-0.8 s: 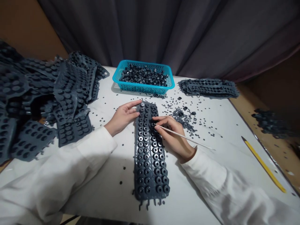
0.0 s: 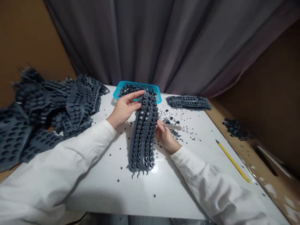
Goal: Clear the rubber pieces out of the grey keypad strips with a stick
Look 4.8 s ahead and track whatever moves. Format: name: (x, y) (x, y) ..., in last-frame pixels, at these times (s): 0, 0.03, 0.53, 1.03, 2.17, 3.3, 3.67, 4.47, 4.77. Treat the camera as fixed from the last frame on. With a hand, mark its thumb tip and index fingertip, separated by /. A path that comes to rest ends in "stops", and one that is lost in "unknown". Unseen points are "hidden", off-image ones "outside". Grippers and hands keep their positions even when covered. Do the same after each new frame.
grey rubber keypad strip: (144, 131) (145, 128) (165, 83) (175, 129) (204, 146) (201, 145) stops
grey rubber keypad strip with shiny spots: hidden hidden hidden hidden hidden (76, 106) (72, 93) (140, 143) (140, 157)
thin white stick: (171, 126) (174, 123) (187, 85) (245, 112) (222, 160) (186, 188) (197, 180) (220, 162) (190, 155)
left hand: (143, 105)/(144, 92) (144, 102)/(145, 89) (161, 51)/(166, 34) (161, 55)/(155, 40) unknown
right hand: (158, 119)/(153, 123) (159, 117)/(154, 123) (179, 79)/(185, 84) (203, 83)/(215, 89) (214, 152)/(226, 155) (169, 159)/(176, 160) (180, 154)/(185, 157) (192, 142)/(182, 139) (164, 150)/(161, 148)

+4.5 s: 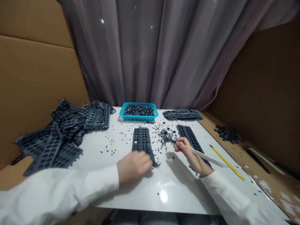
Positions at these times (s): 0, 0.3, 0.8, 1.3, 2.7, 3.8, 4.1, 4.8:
grey rubber keypad strip with shiny spots: (142, 147) (143, 159) stops
thin white stick: (202, 155) (180, 152) (186, 210) outside (181, 196) (178, 199) (179, 179) (172, 181)
left hand: (150, 161)/(149, 163) (148, 197)/(153, 186) (153, 218)/(162, 203) (156, 219)/(162, 204) (155, 217)/(163, 204) (156, 217)/(162, 204) (156, 216)/(163, 204) (152, 211)/(160, 200)
right hand: (180, 142)/(175, 142) (161, 150)/(159, 150) (163, 198)/(159, 193) (161, 199)/(160, 197) (158, 183)/(156, 181) (156, 177)/(153, 175) (161, 163)/(157, 160) (154, 165)/(151, 164)

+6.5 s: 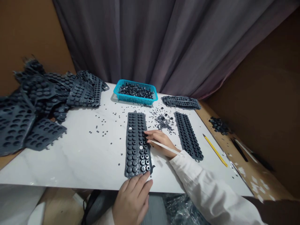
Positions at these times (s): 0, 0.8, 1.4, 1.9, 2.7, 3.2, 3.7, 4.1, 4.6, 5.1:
thin white stick: (165, 147) (166, 141) (162, 145) (163, 139) (164, 134) (165, 136) (164, 136) (164, 136) (164, 134) (162, 137)
right hand: (148, 142)/(147, 140) (149, 136)/(148, 136) (149, 132)/(147, 132) (148, 133)/(147, 133) (150, 127)/(149, 126) (148, 133)/(148, 133) (149, 132)/(148, 132) (149, 128)/(148, 128) (149, 128)/(148, 127) (148, 131)/(146, 130)

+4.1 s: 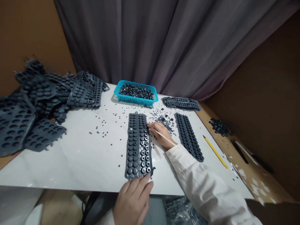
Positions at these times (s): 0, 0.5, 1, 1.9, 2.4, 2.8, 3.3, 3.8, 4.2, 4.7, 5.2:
thin white stick: (165, 137) (164, 135) (162, 139) (162, 131) (162, 127) (161, 131) (162, 131) (161, 131) (161, 127) (161, 127) (165, 125)
right hand: (150, 129)/(149, 129) (150, 129)/(149, 128) (148, 132)/(147, 131) (148, 127)/(147, 127) (150, 119)/(148, 118) (148, 127)/(147, 127) (149, 127)/(148, 126) (149, 121)/(147, 119) (148, 124)/(147, 123) (151, 118)/(149, 116) (154, 119)/(154, 119)

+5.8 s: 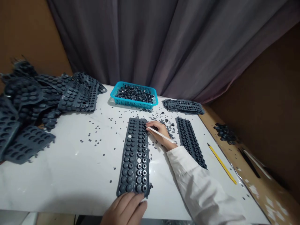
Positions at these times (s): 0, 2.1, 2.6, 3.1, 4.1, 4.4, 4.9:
thin white stick: (161, 134) (163, 129) (162, 133) (177, 129) (177, 140) stops
right hand: (147, 128)/(146, 128) (150, 125)/(150, 125) (151, 124)/(149, 123) (161, 120)/(161, 120) (159, 132)/(159, 133) stops

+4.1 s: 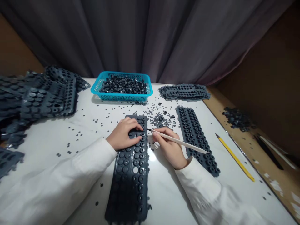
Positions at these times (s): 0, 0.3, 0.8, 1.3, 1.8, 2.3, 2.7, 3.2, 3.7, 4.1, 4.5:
thin white stick: (178, 141) (178, 142) (177, 141) (176, 142) (179, 142) (179, 147) (180, 146) (178, 148) (178, 156) (180, 156) (179, 149)
left hand: (141, 136)/(143, 131) (140, 134)/(140, 127) (141, 132)/(142, 129) (141, 129)/(143, 120) (143, 129)/(145, 122) (144, 130)/(146, 127) (145, 130)/(146, 130) (145, 132)/(144, 135) stops
right hand: (154, 133)/(154, 134) (154, 132)/(154, 133) (153, 130)/(153, 131) (152, 130)/(153, 131) (155, 131)/(155, 132) (152, 137)/(152, 136) (154, 135)/(154, 135) (153, 137)/(154, 136) (153, 139)/(151, 138) (154, 137)/(152, 136) (153, 137)/(154, 137)

